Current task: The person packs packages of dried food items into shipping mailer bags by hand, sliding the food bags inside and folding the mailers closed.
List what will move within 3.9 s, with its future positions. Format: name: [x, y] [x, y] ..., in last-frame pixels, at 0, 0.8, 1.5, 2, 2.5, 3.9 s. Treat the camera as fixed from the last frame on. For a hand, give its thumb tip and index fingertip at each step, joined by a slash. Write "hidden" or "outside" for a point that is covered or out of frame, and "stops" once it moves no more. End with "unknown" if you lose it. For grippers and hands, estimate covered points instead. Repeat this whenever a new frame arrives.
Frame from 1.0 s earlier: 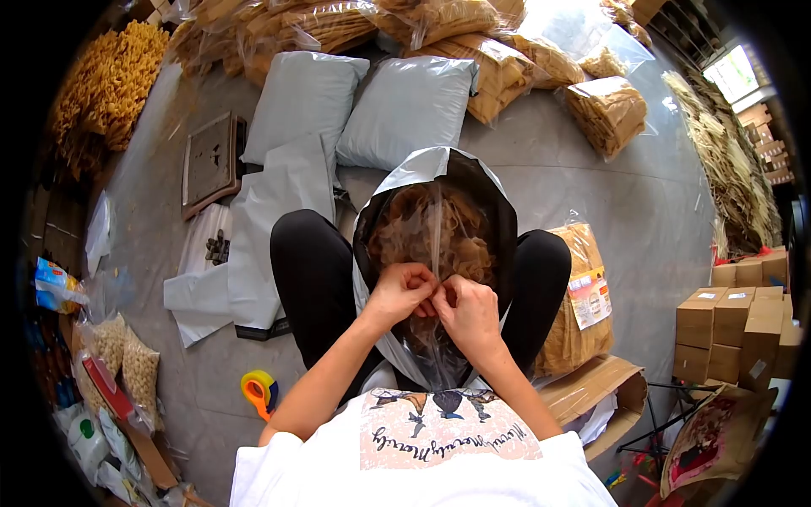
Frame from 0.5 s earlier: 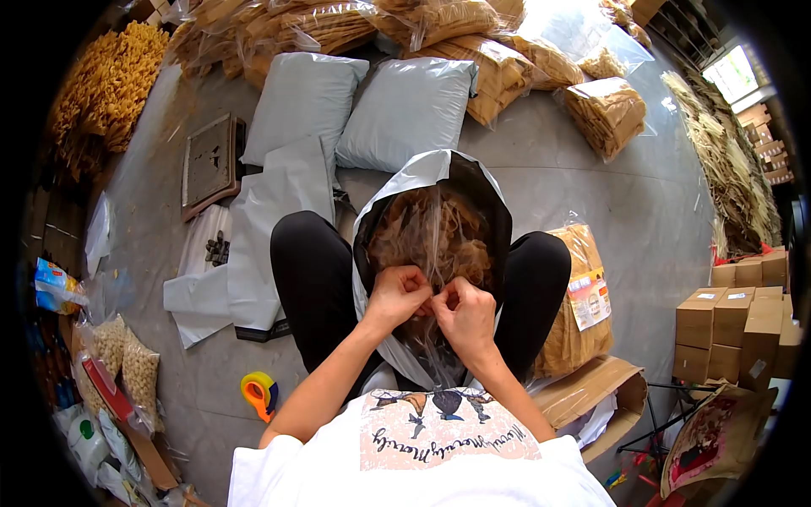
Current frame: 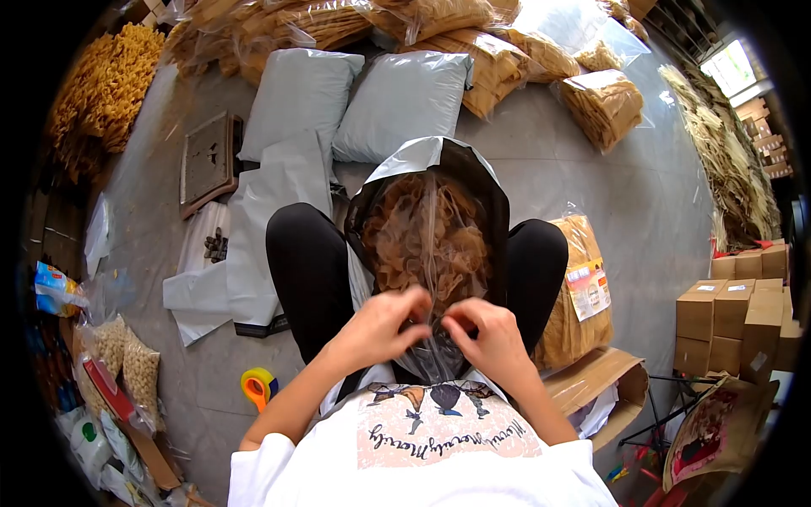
clear plastic bag of brown dried food: [428, 253] [429, 267] [433, 273] [420, 269] hidden hidden
gray mailer bag with black lining: [427, 253] [427, 253] [424, 266] [421, 265] [418, 248] [408, 242]
left hand: [431, 329]/[428, 310] [432, 370]/[439, 367] [434, 358]/[428, 349] [329, 230]/[326, 230] [413, 252]/[421, 251] [461, 242]/[430, 258]
right hand: [448, 323]/[453, 316] [465, 386]/[456, 383] [469, 371]/[473, 359] [493, 260]/[502, 239] [452, 263]/[456, 231] [406, 247]/[404, 219]

